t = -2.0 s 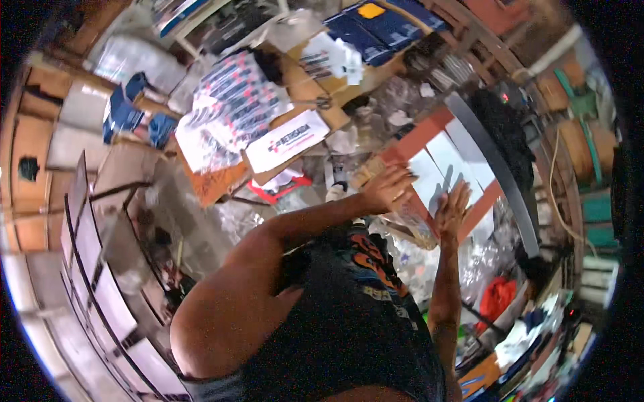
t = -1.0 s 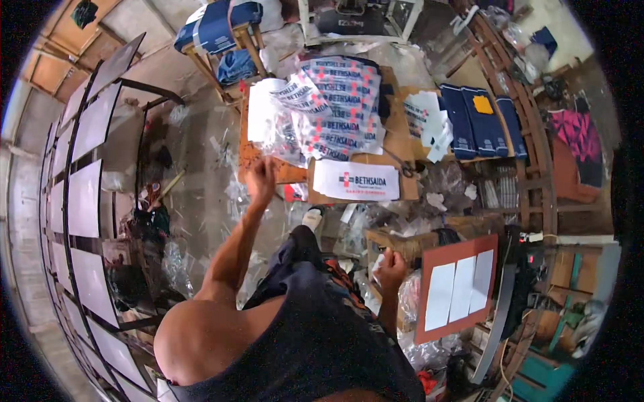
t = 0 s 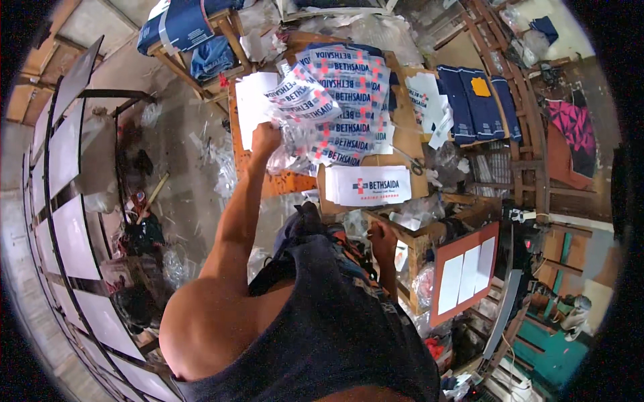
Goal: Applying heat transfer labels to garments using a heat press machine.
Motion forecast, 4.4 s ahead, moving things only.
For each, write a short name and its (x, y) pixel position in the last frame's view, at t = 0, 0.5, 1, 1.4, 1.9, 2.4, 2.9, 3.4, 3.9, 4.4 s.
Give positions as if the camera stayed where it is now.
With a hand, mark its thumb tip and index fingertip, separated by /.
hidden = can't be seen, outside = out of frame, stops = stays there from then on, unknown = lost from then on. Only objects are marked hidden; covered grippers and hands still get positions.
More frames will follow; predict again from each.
BETHSAIDA logo transfer film: hidden hidden hidden (263, 139) (346, 159) (441, 235) (453, 269) (442, 271) (444, 276) (444, 278)
BETHSAIDA logo transfer film: hidden hidden hidden hidden (333, 136) (436, 221) (449, 261) (411, 212) (403, 222) (406, 223)
left hand: (276, 128)/(273, 131) (272, 132)/(267, 138) (275, 126)/(272, 131) (255, 123)/(255, 121) (352, 140)/(350, 138) (440, 225)/(442, 223) (454, 261)/(453, 259) (409, 193)/(414, 203) (405, 222)/(406, 208) (408, 217)/(406, 208)
right hand: (373, 225)/(373, 224) (373, 220)/(371, 222) (371, 228)/(371, 227) (370, 226)/(369, 228) (382, 205)/(386, 189) (439, 261)/(442, 256) (445, 296)/(455, 291) (443, 291)/(450, 289) (428, 282)/(444, 279) (430, 282)/(444, 279)

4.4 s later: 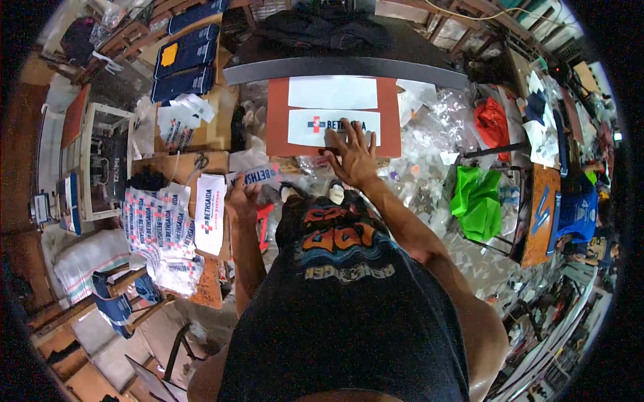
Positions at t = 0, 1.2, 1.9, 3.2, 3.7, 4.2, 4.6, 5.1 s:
BETHSAIDA logo transfer film: (256, 176) (257, 180) (290, 164) (348, 95) (345, 98) (336, 91) stops
left hand: (245, 178)/(241, 175) (246, 178)/(245, 178) (271, 158)/(276, 153) (280, 162)/(280, 159) (266, 227)/(270, 228) (278, 239)/(274, 244) (275, 247)/(271, 251) (273, 236)/(272, 239)
right hand: (329, 153)/(333, 129) (326, 154)/(331, 128) (314, 167)/(305, 150) (359, 95)/(360, 96) (358, 109)/(366, 97) (323, 115)/(330, 94) stops

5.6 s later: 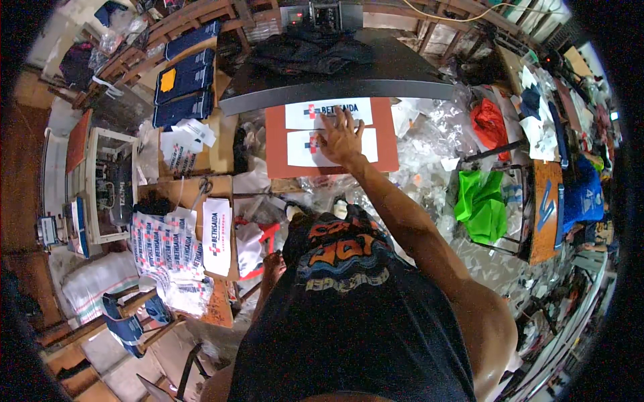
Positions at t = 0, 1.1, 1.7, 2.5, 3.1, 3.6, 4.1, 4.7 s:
BETHSAIDA logo transfer film: hidden hidden hidden hidden hidden (198, 292) (169, 304) (197, 236)
left hand: (280, 255)/(279, 258) (280, 259)/(282, 262) (294, 266)/(297, 268) (201, 290)/(204, 291) (207, 287)/(204, 289) (196, 292)/(207, 298) (174, 305)/(179, 301) (204, 258)/(205, 253)

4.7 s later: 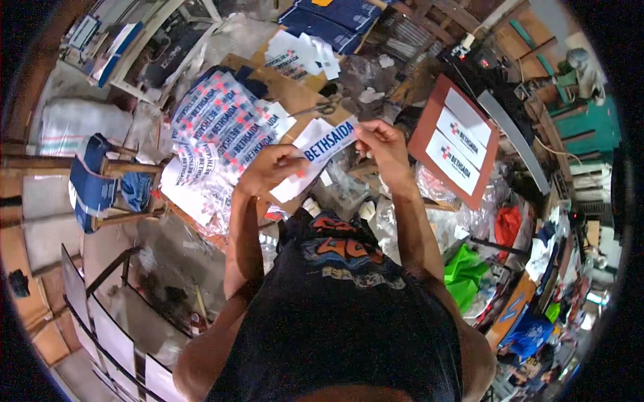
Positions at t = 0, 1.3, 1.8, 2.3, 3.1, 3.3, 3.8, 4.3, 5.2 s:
BETHSAIDA logo transfer film: (324, 144) (421, 147) (430, 190) (441, 182) hidden hidden hidden (465, 117) (464, 115)
left hand: (303, 169)/(303, 166) (387, 136)/(385, 135) (400, 181)/(398, 180) (409, 171)/(406, 168) (319, 202)/(323, 207) (320, 230)/(312, 232) (314, 227)/(315, 232) (321, 232)/(320, 233) (321, 236)/(318, 235)
right hand: (358, 130)/(355, 130) (442, 166)/(439, 165) (440, 206)/(440, 204) (452, 198)/(451, 197) (479, 133)/(485, 128) (457, 128)/(464, 121) (451, 121)/(459, 116) stops

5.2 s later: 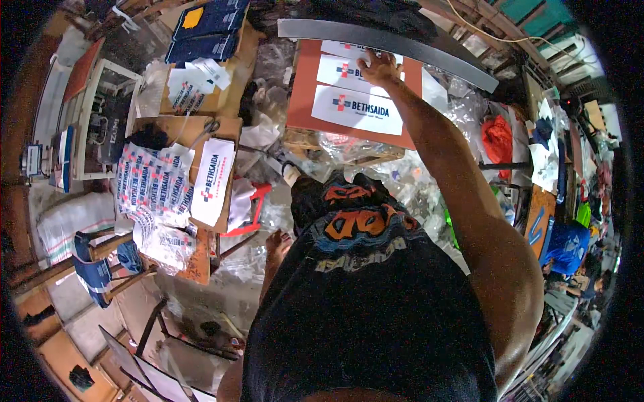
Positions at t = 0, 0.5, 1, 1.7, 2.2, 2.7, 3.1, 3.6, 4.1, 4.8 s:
left hand: (286, 233)/(285, 234) (282, 230)/(284, 234) (280, 228)/(283, 232) (269, 216)/(266, 215) (255, 216)/(259, 217) (262, 242)/(263, 239) (263, 242)/(261, 243) (263, 240)/(264, 240) (266, 237)/(265, 238) (262, 264)/(263, 263)
right hand: (356, 61)/(366, 48) (351, 61)/(361, 46) (350, 67)/(359, 49) (409, 164)/(416, 157) (350, 240)/(354, 238) (351, 249)/(352, 248) (349, 240)/(350, 239) (349, 235)/(349, 235) (358, 232)/(361, 231) (360, 147)/(362, 142)

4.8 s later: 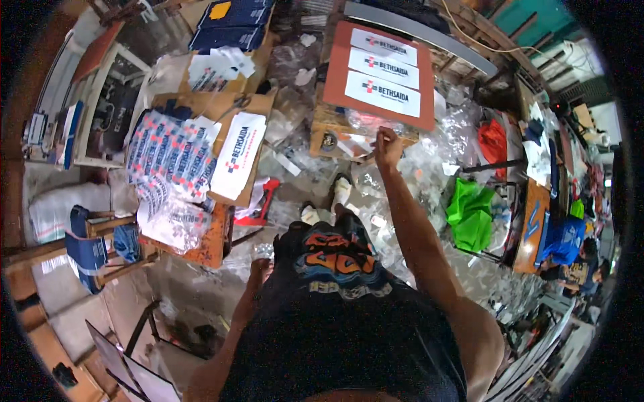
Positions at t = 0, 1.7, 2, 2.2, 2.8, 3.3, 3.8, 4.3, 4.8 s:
narrow red-text transfer strip: hidden (374, 156) (358, 166) (359, 163) (398, 145) (387, 129) (380, 117) (378, 117) (376, 113)
left hand: (271, 256)/(273, 255) (265, 233)/(267, 234) (325, 170)/(327, 169) (359, 157)/(358, 157) (380, 139)/(377, 142) (370, 121)/(369, 123) (362, 111)/(357, 111) (355, 110)/(351, 111) (356, 107)/(353, 105)
right hand: (379, 131)/(380, 128) (381, 147)/(374, 145) (363, 168)/(359, 169) (369, 181)/(366, 180) (417, 150)/(415, 157) (408, 134)/(404, 136) (402, 123)/(399, 123) (397, 118)/(400, 120) (397, 115)/(402, 118)

